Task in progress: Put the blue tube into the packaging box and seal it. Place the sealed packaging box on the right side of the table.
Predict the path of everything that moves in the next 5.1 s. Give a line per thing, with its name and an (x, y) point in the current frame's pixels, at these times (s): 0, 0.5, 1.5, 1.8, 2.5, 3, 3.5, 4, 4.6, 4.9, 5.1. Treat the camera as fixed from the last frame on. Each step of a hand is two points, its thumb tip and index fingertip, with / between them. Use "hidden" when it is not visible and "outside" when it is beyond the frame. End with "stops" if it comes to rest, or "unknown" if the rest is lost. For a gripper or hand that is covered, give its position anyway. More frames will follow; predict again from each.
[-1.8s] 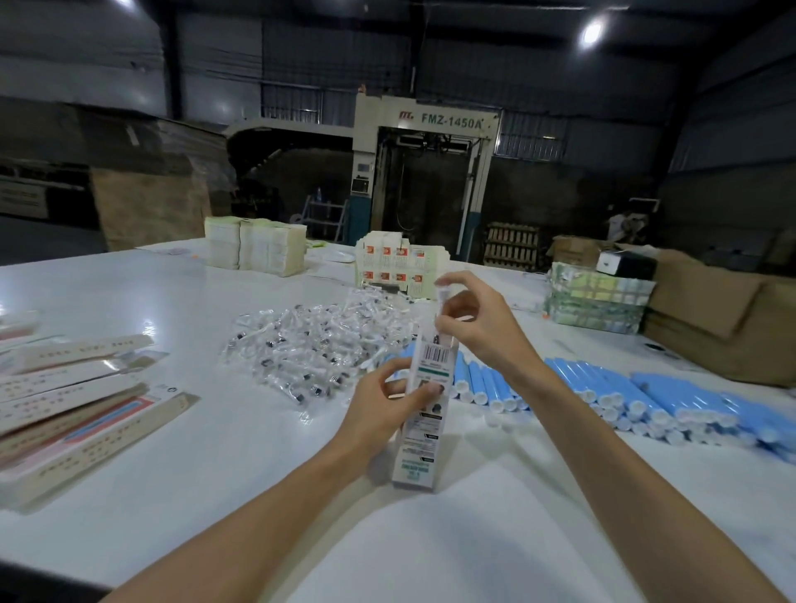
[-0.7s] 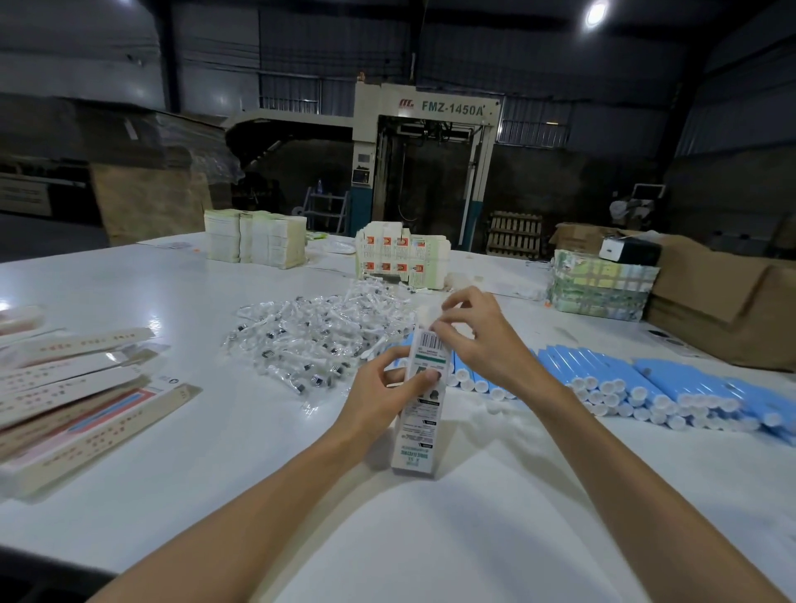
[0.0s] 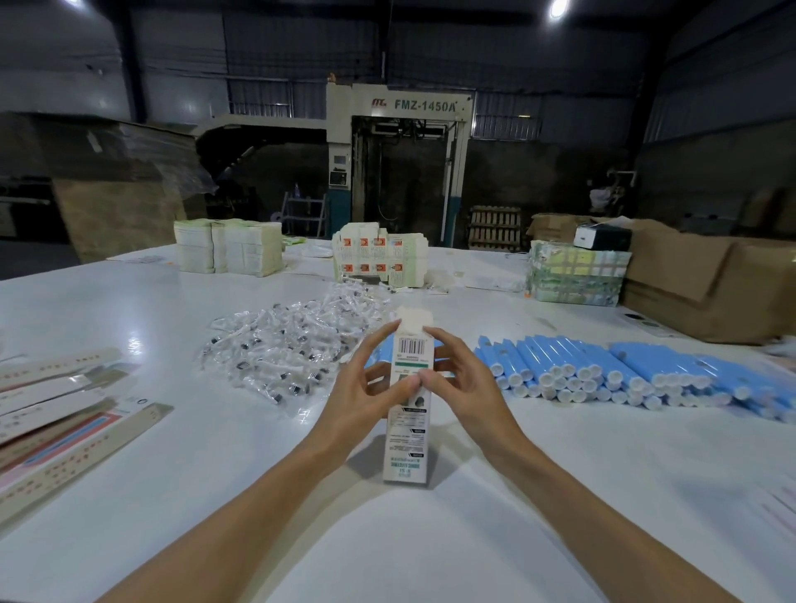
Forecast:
white printed packaging box: (409, 408) (416, 428) (421, 437) (422, 444) (421, 432) (423, 441) (436, 425) (465, 419) outside outside outside
left hand: (417, 374)/(396, 320) (427, 389)/(415, 345) (435, 397)/(423, 351) (440, 415)/(414, 347) (440, 399)/(415, 343) (410, 365)/(408, 354) (405, 362)/(402, 355) (415, 374)/(414, 360) (439, 434)/(458, 430) (438, 436)/(460, 443) (436, 435)/(457, 440)
right hand: (421, 366)/(426, 327) (436, 356)/(430, 349) (439, 352)/(434, 355) (437, 359)/(436, 358) (442, 353)/(428, 349) (427, 368)/(422, 352) (436, 353)/(425, 340) (461, 378)/(441, 392) outside outside outside

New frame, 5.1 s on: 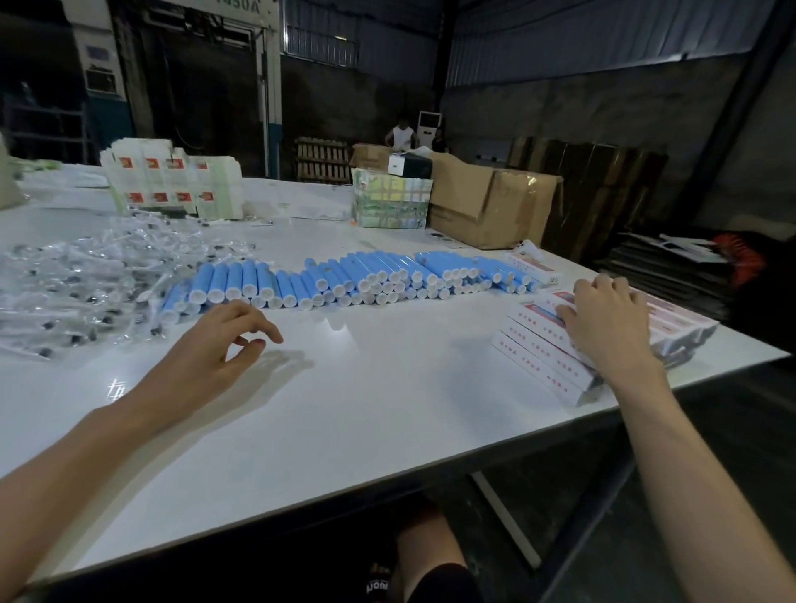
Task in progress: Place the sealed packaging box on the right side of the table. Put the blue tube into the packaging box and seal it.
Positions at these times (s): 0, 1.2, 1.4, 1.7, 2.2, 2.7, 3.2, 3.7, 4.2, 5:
white printed packaging box: outside outside outside outside outside (16, 274) (152, 297) (149, 305) (154, 308) (145, 311)
blue tube with white cap: hidden hidden hidden hidden hidden hidden hidden (267, 279) (243, 163) (163, 238)
left hand: (260, 345)/(280, 343) outside outside outside outside outside (167, 270)/(165, 265) (178, 278)/(170, 267) (188, 274)/(178, 264) (174, 271)/(175, 270)
right hand: (561, 303)/(581, 290) (222, 315)/(237, 331) (225, 313)/(238, 332) (221, 318)/(235, 336) (218, 321)/(234, 338) (223, 319)/(236, 337) (282, 266)/(278, 272) (267, 278)/(270, 277) (247, 159)/(238, 150) (169, 237)/(177, 228)

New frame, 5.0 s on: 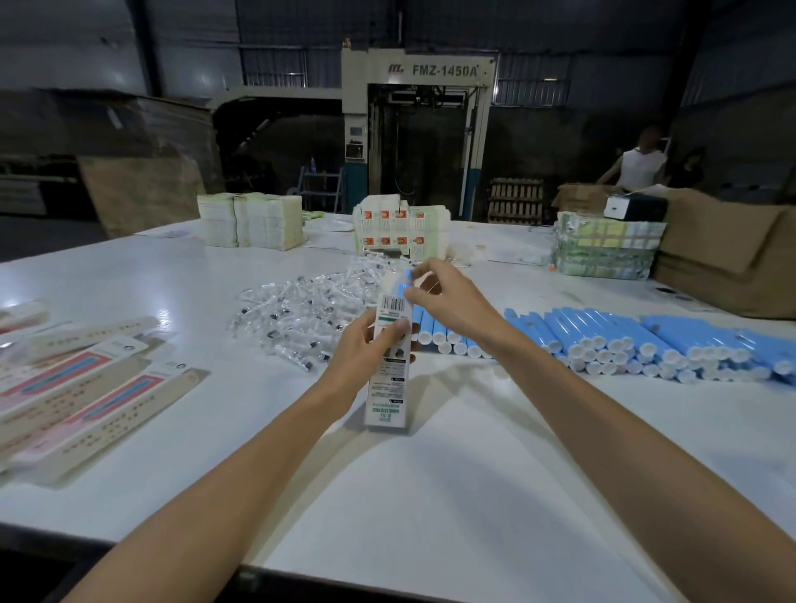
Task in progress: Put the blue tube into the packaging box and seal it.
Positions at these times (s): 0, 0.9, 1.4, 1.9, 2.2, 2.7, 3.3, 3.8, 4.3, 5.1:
white printed packaging box: (391, 361) (319, 343) (358, 344) (414, 373) (414, 373) (416, 373) (415, 373) (423, 375) (436, 378) (444, 401)
small applicator in clear wrapper: hidden hidden (424, 287) (450, 250) (430, 274) (439, 284) hidden hidden hidden hidden
left hand: (405, 319)/(403, 315) (318, 309)/(314, 312) (364, 309)/(358, 307) (438, 334)/(427, 319) (438, 330)/(430, 317) (438, 330)/(431, 312) (436, 328)/(428, 316) (439, 332)/(413, 298) (436, 329)/(427, 290) (453, 343)/(449, 311)
right hand: (406, 288)/(411, 280) (341, 298)/(345, 295) (421, 292)/(429, 276) (451, 243)/(457, 222) (423, 275)/(422, 252) (439, 281)/(433, 268) (424, 301)/(412, 291) (444, 327)/(446, 292) (444, 326)/(446, 305) (471, 313)/(466, 306)

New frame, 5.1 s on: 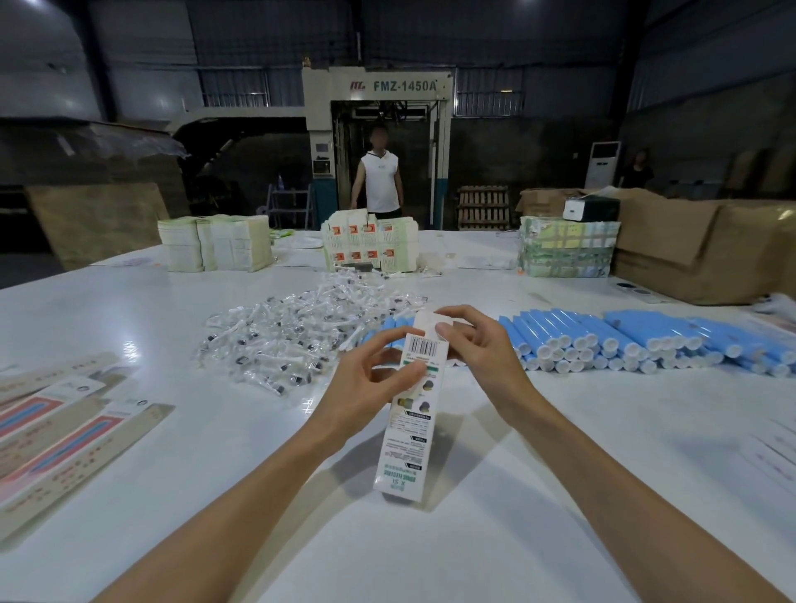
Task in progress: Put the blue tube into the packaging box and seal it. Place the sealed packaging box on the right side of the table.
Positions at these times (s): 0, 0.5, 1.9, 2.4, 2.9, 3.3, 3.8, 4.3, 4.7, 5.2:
white printed packaging box: (413, 416) (410, 411) (412, 410) (413, 389) (566, 387) outside outside outside hidden hidden
left hand: (421, 356)/(415, 325) (418, 354)/(410, 322) (397, 341)/(396, 328) (382, 336)/(382, 325) (416, 397)/(428, 371) (422, 408)/(442, 406) (420, 408)/(441, 401) (417, 403)/(437, 404) (379, 378)/(398, 376) (284, 381)/(287, 365)
right hand: (438, 324)/(433, 318) (439, 310)/(425, 320) (415, 341)/(409, 333) (422, 347)/(389, 367) (540, 349)/(537, 358) outside outside (728, 319)/(738, 330) (413, 339)/(416, 356) (394, 365)/(394, 381)

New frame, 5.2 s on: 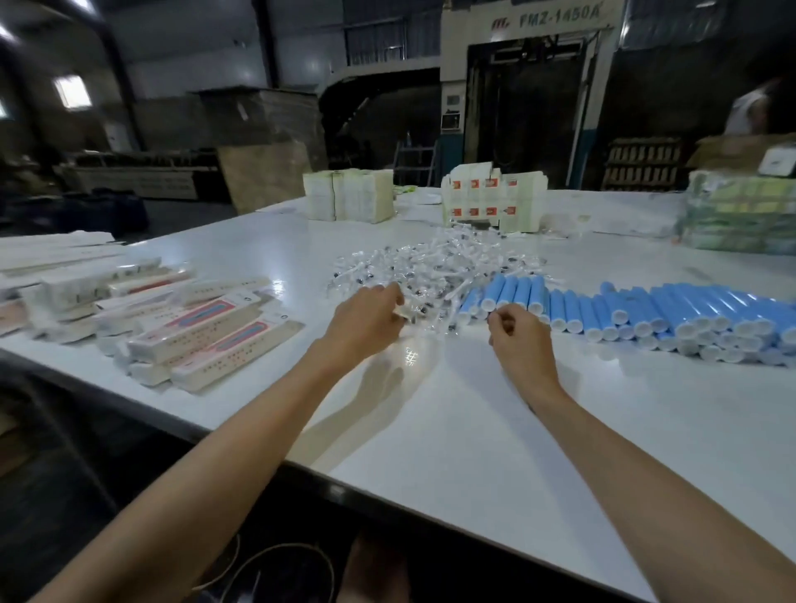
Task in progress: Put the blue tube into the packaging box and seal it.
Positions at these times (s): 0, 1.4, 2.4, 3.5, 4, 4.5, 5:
white printed packaging box: (236, 349) (457, 287) (469, 310) (459, 315) (385, 301) (391, 292) (441, 303)
blue tube with white cap: hidden hidden (563, 287) (487, 257) hidden hidden hidden
small applicator in clear wrapper: hidden hidden hidden hidden (451, 313) (440, 302) (528, 255)
left hand: (390, 316)/(394, 303) (445, 259)/(454, 261) (482, 291)/(487, 284) (473, 287)/(480, 281) (379, 275)/(384, 276) (393, 266)/(395, 261) (461, 278)/(457, 266)
right hand: (496, 317)/(493, 333) (511, 309)/(502, 317) (560, 286)/(561, 286) (489, 258)/(488, 241) (458, 298)/(450, 296) (451, 318)/(447, 305) (530, 251)/(534, 234)

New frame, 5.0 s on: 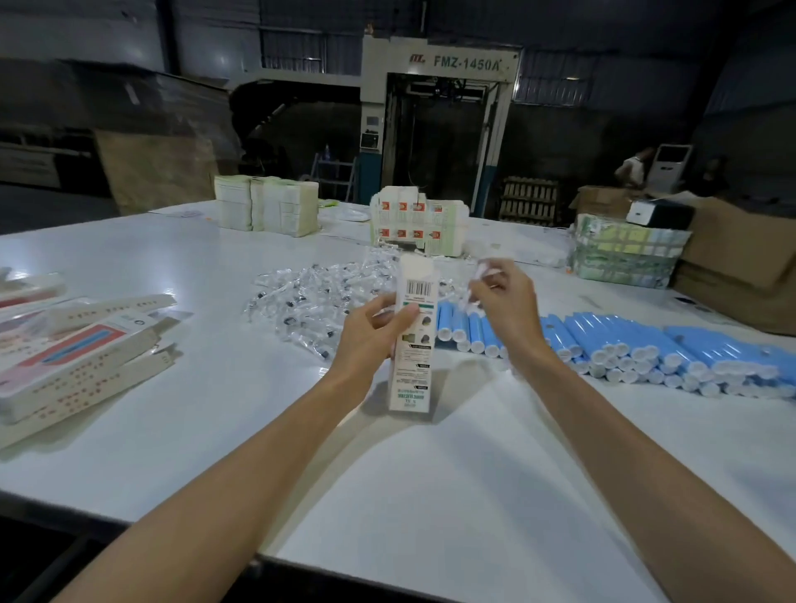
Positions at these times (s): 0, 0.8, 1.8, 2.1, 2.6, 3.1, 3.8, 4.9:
white printed packaging box: (414, 343) (437, 360) (445, 366) (449, 377) (456, 394) (454, 387) (459, 400) (462, 395)
small applicator in clear wrapper: (475, 286) (456, 276) hidden hidden hidden hidden hidden hidden
left hand: (413, 307)/(408, 295) (444, 322)/(445, 304) (456, 326)/(444, 285) (460, 336)/(456, 294) (470, 349)/(472, 305) (468, 344)/(461, 299) (474, 361)/(473, 315) (455, 320)/(450, 307)
right hand: (477, 282)/(480, 265) (448, 278)/(447, 267) (457, 325)/(457, 300) (487, 302)/(485, 302) (492, 304)/(486, 305) (480, 307)/(474, 306) (484, 317)/(480, 315) (471, 320)/(470, 312)

